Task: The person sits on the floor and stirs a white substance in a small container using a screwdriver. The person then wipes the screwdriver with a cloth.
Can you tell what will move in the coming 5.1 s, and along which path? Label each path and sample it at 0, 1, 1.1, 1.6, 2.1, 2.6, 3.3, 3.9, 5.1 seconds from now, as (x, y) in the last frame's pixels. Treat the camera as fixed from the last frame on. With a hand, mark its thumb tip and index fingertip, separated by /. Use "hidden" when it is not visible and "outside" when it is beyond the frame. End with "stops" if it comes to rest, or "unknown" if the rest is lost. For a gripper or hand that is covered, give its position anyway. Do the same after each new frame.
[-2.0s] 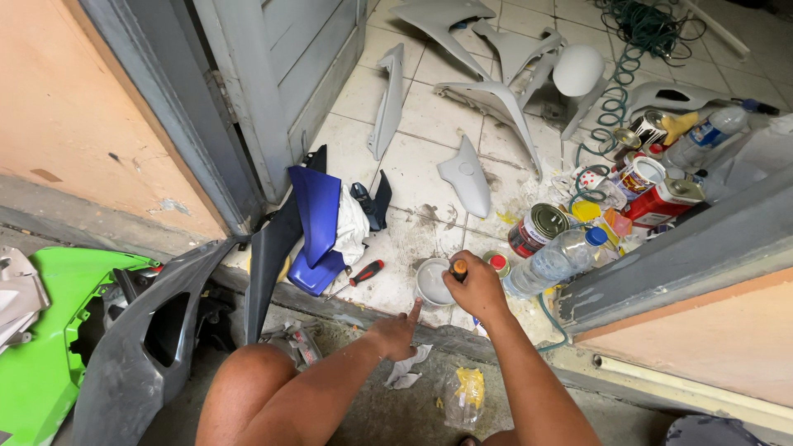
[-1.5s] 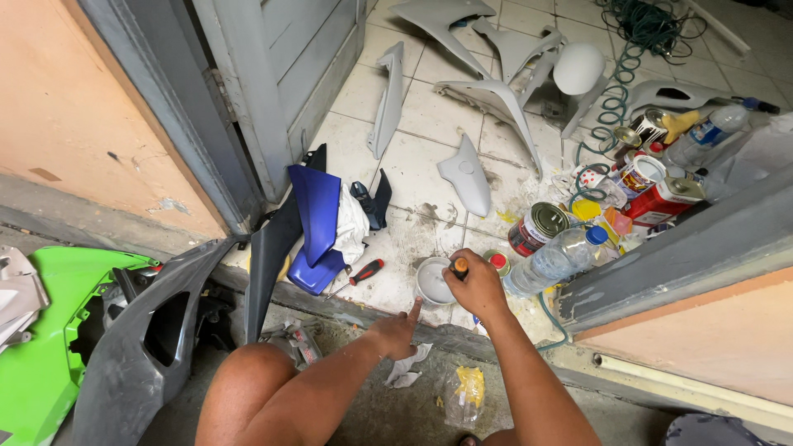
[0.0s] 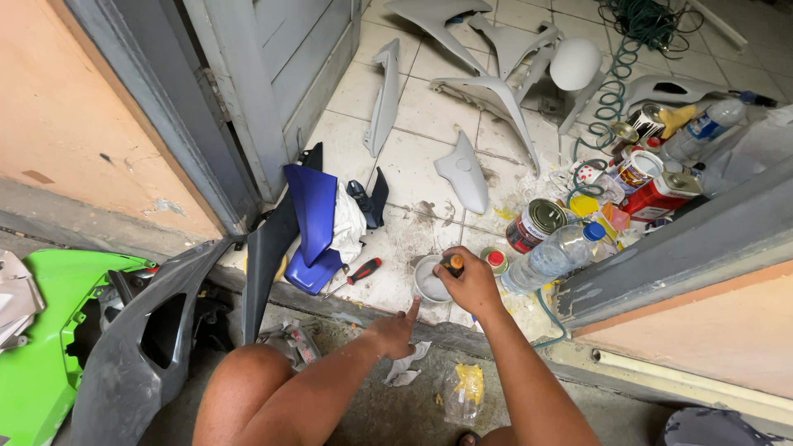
black and orange screwdriver: (450, 266) (449, 270) (448, 267) (445, 269) (448, 270) (448, 273) (460, 275) (461, 280) (455, 277)
left hand: (415, 349)/(416, 300) (413, 349)/(416, 301) (414, 349)/(417, 301) (413, 349)/(418, 300) (414, 349)/(417, 301) (414, 349)/(417, 302) (414, 358)/(416, 323) (406, 334)/(407, 301) (395, 337)/(401, 311)
right hand: (439, 270)/(444, 257) (438, 275)/(444, 264) (439, 271)/(444, 258) (437, 272)/(442, 260) (438, 272)/(442, 262) (439, 276)/(443, 265) (448, 282)/(454, 268) (449, 287)/(452, 273) (445, 280)/(450, 267)

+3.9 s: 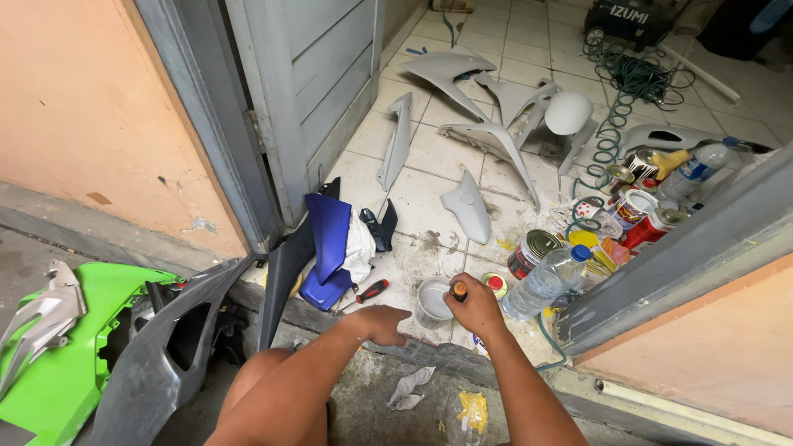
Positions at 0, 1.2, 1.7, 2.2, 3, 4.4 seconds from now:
left hand: (406, 342)/(409, 313) (397, 346)/(403, 324) (397, 346)/(403, 324) (398, 349)/(404, 329) stops

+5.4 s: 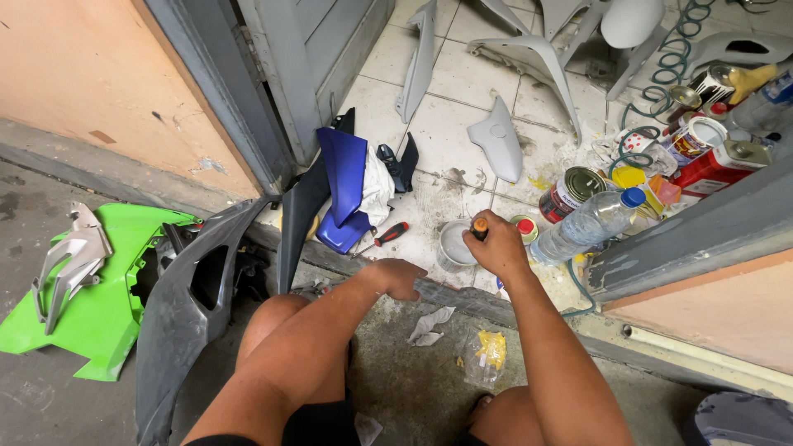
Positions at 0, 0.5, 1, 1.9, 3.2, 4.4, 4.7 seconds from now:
black and orange screwdriver: (478, 229) (481, 228) (482, 225) (474, 231) (517, 244) (514, 246) (510, 249)
right hand: (466, 234)/(474, 226) (471, 232)/(477, 221) (470, 229)/(477, 220) (464, 232)/(469, 222) (527, 247)/(539, 231) (523, 252)/(536, 234) (522, 258)/(533, 237)

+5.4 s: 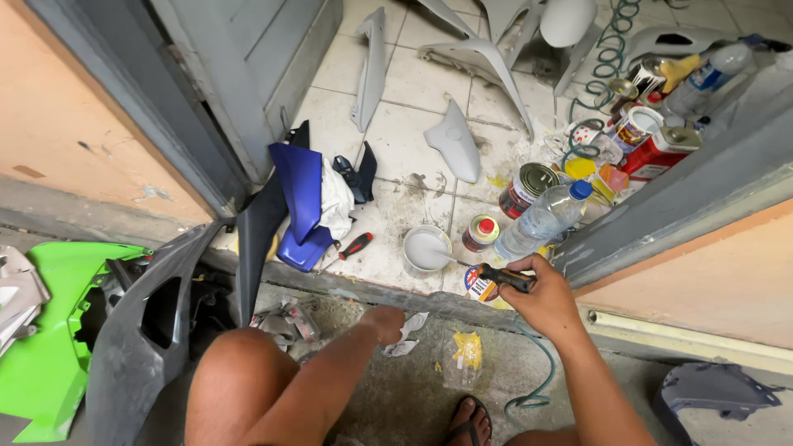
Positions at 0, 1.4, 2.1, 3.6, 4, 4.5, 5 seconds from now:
black and orange screwdriver: (486, 271) (491, 260) (480, 266) (460, 286) (461, 286) (469, 292) (474, 298)
small white cloth scrap: (406, 334) (414, 314) (405, 308) (434, 288) (436, 262) (434, 267) (430, 265)
left hand: (397, 333)/(390, 339) (423, 320)/(414, 313) (407, 278)/(409, 287) (429, 257)/(445, 259) (440, 263)/(439, 260) (439, 255)/(438, 254) (436, 250)/(430, 248)
right hand: (503, 289)/(510, 270) (505, 274)/(510, 259) (497, 280)/(505, 266) (473, 308)/(470, 289) (479, 305)/(469, 294) (490, 305)/(468, 319) (498, 307)/(474, 320)

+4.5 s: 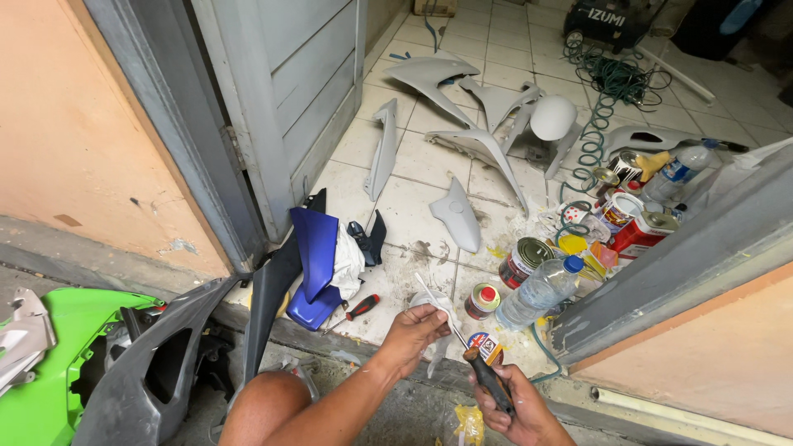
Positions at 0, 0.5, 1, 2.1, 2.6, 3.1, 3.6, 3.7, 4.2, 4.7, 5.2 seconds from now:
black and orange screwdriver: (472, 354) (477, 361) (478, 371) (510, 381) (479, 353) (467, 356) (479, 365) (481, 366) (502, 367) (477, 358) (460, 352)
small white cloth scrap: (439, 328) (435, 326) (434, 328) (423, 322) (447, 328) (442, 331) (438, 324) (432, 322) (414, 297) (440, 321) (439, 323)
left hand: (445, 315)/(444, 315) (442, 310)/(436, 309) (440, 312)/(434, 308) (422, 293)/(414, 294) (439, 308)/(434, 308) (446, 315)/(436, 308) (434, 300)/(425, 297) (432, 297)/(422, 294) (418, 287)/(406, 286) (437, 303)/(425, 297) (439, 305)/(426, 300)
right hand: (493, 368)/(471, 382) (500, 371)/(477, 385) (492, 400)/(485, 391) (516, 412)/(529, 400) (493, 381)/(478, 373) (488, 376)/(463, 378) (498, 382)/(477, 390) (501, 381)/(481, 389) (523, 386)/(503, 392) (481, 383)/(488, 368) (460, 383)/(474, 366)

